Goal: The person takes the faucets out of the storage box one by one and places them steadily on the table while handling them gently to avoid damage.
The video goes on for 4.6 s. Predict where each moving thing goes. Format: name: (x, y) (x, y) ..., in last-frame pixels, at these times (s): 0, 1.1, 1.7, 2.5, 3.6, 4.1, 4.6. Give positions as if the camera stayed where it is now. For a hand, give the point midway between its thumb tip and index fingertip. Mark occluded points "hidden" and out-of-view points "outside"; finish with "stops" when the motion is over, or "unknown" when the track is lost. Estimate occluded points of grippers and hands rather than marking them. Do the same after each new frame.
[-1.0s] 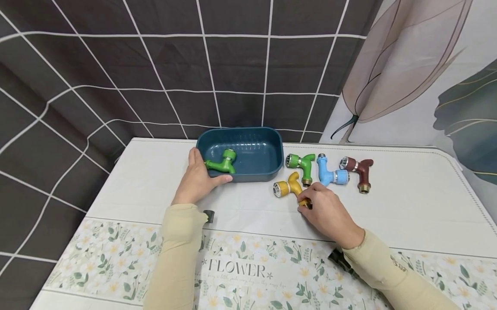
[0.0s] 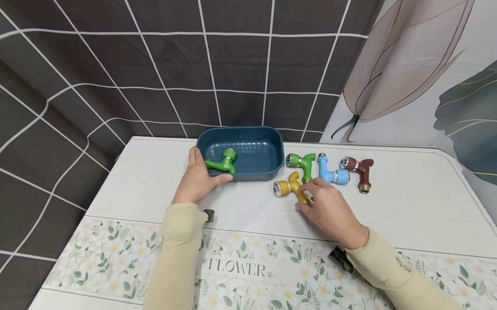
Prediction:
right hand: (302, 201) (286, 171) (275, 159) (256, 150) (239, 155) (233, 158) (231, 159)

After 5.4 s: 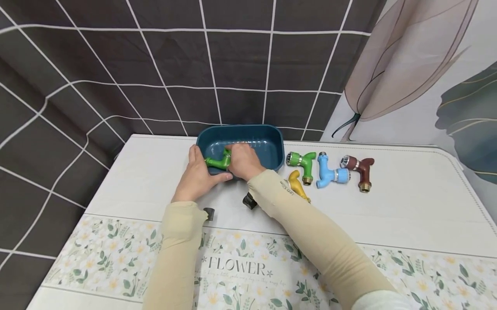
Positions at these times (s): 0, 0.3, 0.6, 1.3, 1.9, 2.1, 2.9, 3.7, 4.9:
green faucet with a long stem: (222, 162) (222, 162) (222, 161) (223, 162) (223, 160) (223, 160) (225, 156) (229, 151) (236, 155)
right hand: (230, 157) (230, 157) (229, 157) (231, 155) (230, 156) (230, 155) (231, 150) (237, 145) (247, 149)

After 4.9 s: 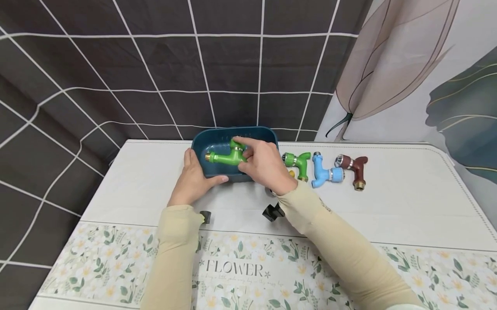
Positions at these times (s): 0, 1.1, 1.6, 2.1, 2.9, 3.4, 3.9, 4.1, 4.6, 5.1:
green faucet with a long stem: (231, 157) (254, 165) (268, 170) (281, 176) (294, 184) (304, 194) (310, 202) (313, 205) (319, 207) (323, 211)
right hand: (241, 150) (265, 158) (280, 164) (293, 169) (308, 180) (318, 189) (324, 197) (327, 200) (333, 200) (336, 203)

